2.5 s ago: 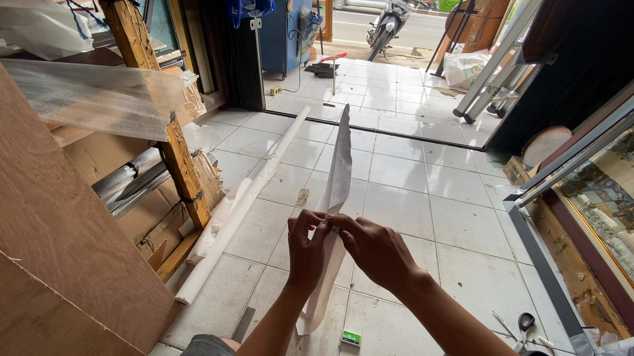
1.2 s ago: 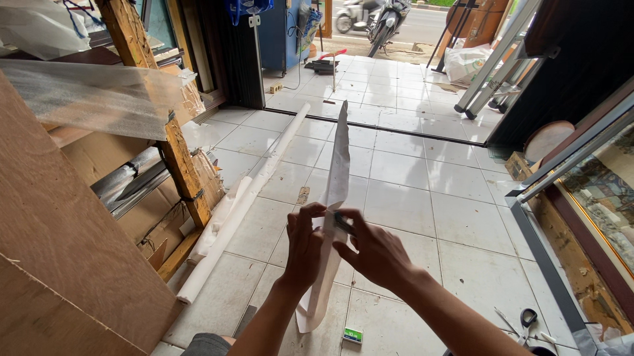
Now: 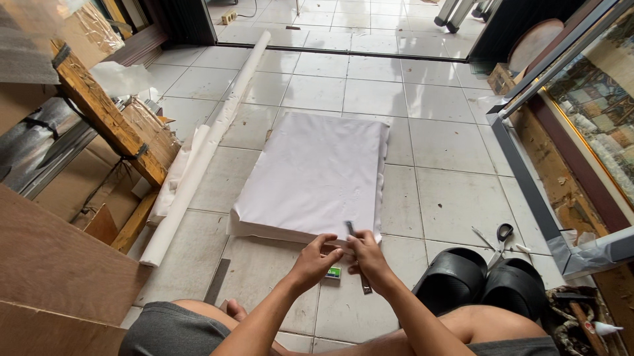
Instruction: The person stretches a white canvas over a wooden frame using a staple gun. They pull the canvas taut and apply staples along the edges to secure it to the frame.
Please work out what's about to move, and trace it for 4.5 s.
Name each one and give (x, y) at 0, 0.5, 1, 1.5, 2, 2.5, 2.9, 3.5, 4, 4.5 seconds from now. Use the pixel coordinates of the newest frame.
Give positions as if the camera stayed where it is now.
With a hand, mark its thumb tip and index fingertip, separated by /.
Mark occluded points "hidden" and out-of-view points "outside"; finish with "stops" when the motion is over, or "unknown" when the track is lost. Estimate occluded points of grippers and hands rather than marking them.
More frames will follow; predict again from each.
metal stapler with blue tips: (358, 257) (329, 236) (329, 239) (313, 246) (305, 259) (315, 258) (320, 250) (332, 254) (331, 261) (331, 259)
left hand: (342, 251)/(338, 238) (337, 239)/(336, 234) (330, 238)/(325, 236) (301, 245)/(298, 241) (285, 255)/(286, 250) (302, 248)/(296, 247) (308, 247)/(304, 244) (338, 275)/(335, 256) stops
right hand: (348, 236)/(350, 238) (331, 235)/(329, 229) (341, 226)/(342, 227) (345, 245)/(344, 244) (388, 240)/(392, 241) (375, 238)/(388, 235) (339, 249)/(340, 247) (337, 241)/(336, 231) (334, 251)/(331, 243) (335, 247)/(334, 234)

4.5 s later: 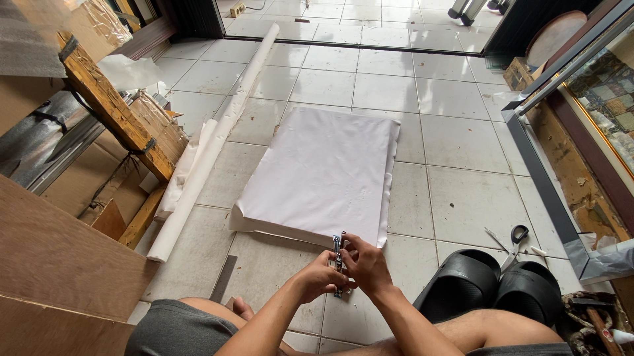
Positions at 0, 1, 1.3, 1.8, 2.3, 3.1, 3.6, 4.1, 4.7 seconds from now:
metal stapler with blue tips: (339, 262) (338, 257) (337, 256) (337, 258) (331, 266) (330, 260) (330, 254) (328, 263) (314, 248)
left hand: (345, 283)/(343, 261) (343, 280)/(342, 257) (342, 280)/(342, 256) (341, 281)/(342, 258) (333, 253)/(342, 263) (334, 244)/(336, 260) (333, 243)/(331, 258) (333, 249)/(335, 263) (320, 259)/(316, 260)
right hand: (343, 250)/(341, 237) (342, 247)/(341, 234) (341, 249)/(345, 230) (341, 251)/(344, 233) (335, 255)/(340, 250) (338, 249)/(340, 244) (342, 241)/(338, 236) (331, 256)/(331, 252) (338, 288)/(344, 275)

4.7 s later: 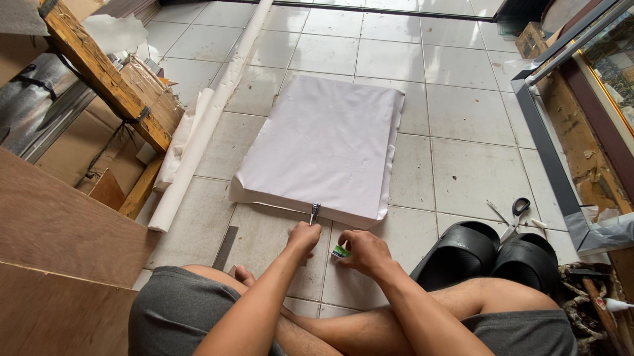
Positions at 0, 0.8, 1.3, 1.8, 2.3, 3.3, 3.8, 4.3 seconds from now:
metal stapler with blue tips: (313, 220) hidden hidden hidden (313, 251) stops
small green staple box: (341, 252) (334, 226) (331, 226) (328, 225) (334, 231) stops
left hand: (318, 231)/(315, 232) (338, 236)/(334, 220) (332, 234)/(332, 224) (329, 232)/(330, 220) (329, 238)/(339, 226) stops
right hand: (336, 258)/(342, 245) (342, 221)/(339, 221) (341, 225)/(340, 224) (350, 213)/(346, 227) (340, 235)/(338, 226) stops

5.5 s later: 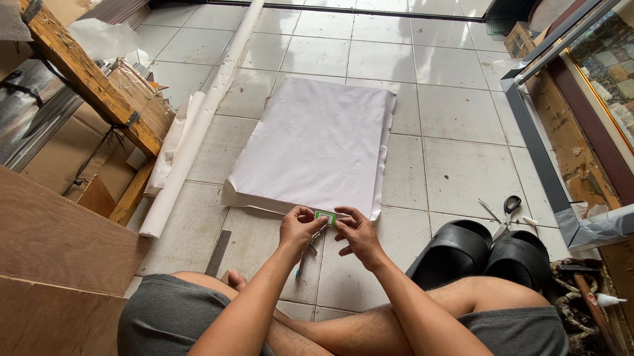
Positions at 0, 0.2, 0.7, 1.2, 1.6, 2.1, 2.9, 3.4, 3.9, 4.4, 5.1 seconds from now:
left hand: (325, 218)/(313, 215) (327, 213)/(316, 213) (325, 212)/(319, 214) (318, 205)/(305, 211) (322, 220)/(314, 204) (326, 224)/(317, 205) (326, 225)/(318, 205) (329, 230)/(323, 211) (328, 229)/(323, 209) (330, 230)/(325, 209) (335, 225)/(333, 208)
right hand: (334, 222)/(335, 210) (327, 226)/(329, 209) (328, 222)/(335, 205) (329, 224)/(327, 212) (344, 221)/(331, 204) (336, 220)/(331, 209) (348, 217)/(344, 219) (336, 220)/(337, 228) (329, 228)/(331, 215) (337, 226)/(338, 227) (334, 215)/(340, 226)

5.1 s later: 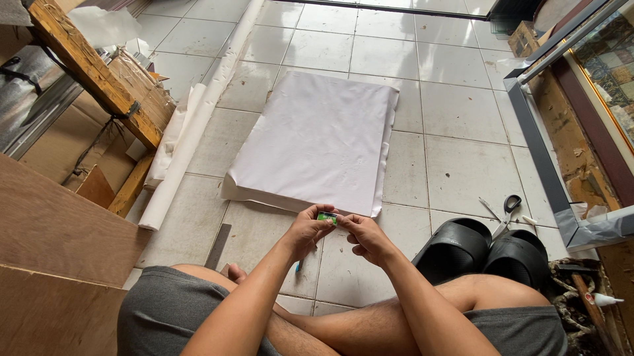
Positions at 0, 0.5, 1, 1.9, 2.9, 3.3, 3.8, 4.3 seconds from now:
metal stapler with blue tips: (306, 250) (312, 230) (324, 235) (321, 226) (322, 225) (324, 225) (325, 224) (332, 218)
small green staple box: (327, 218) (343, 241) stops
left hand: (334, 223)/(333, 207) (328, 238)/(294, 226) (333, 250)/(307, 229) (319, 234)/(318, 237) (318, 231)/(312, 233) (320, 230)/(312, 234) (324, 227)/(316, 232) (328, 221)/(318, 231)
right hand: (334, 214)/(340, 224) (344, 220)/(350, 217) (341, 220)/(335, 208) (337, 226)/(328, 226) (333, 227)/(327, 221) (335, 228)/(324, 212) (349, 225)/(334, 223) (345, 215)/(347, 202)

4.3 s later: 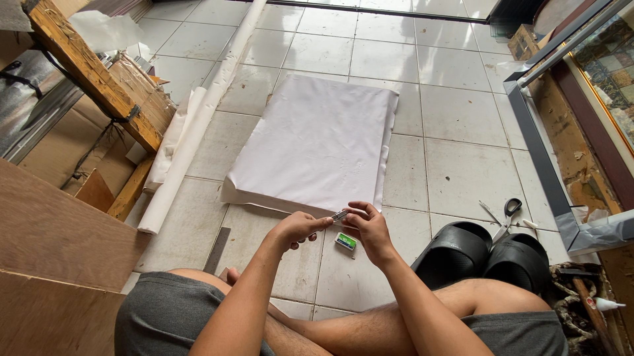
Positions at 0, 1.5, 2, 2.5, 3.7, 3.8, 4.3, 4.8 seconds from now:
white canvas on wooden frame: (317, 145) (317, 145) (317, 145) (317, 145) (313, 146) (313, 140) (311, 107) (305, 97)
metal stapler with blue tips: (334, 219) (337, 223) (337, 224) (339, 219) (377, 230) (377, 222) (368, 164) (346, 148)
left hand: (330, 222)/(320, 232) (334, 228)/(324, 234) (335, 230)/(328, 238) (336, 226)/(329, 233) (331, 217)/(329, 204) (335, 212)/(336, 193) (329, 153)/(323, 138) (321, 132)/(296, 111)
right hand: (346, 216)/(349, 204) (344, 225)/(341, 217) (349, 216)/(339, 213) (342, 215)/(338, 210) (365, 214)/(371, 212) (363, 204)/(369, 200) (350, 124)/(347, 116) (311, 111)/(313, 102)

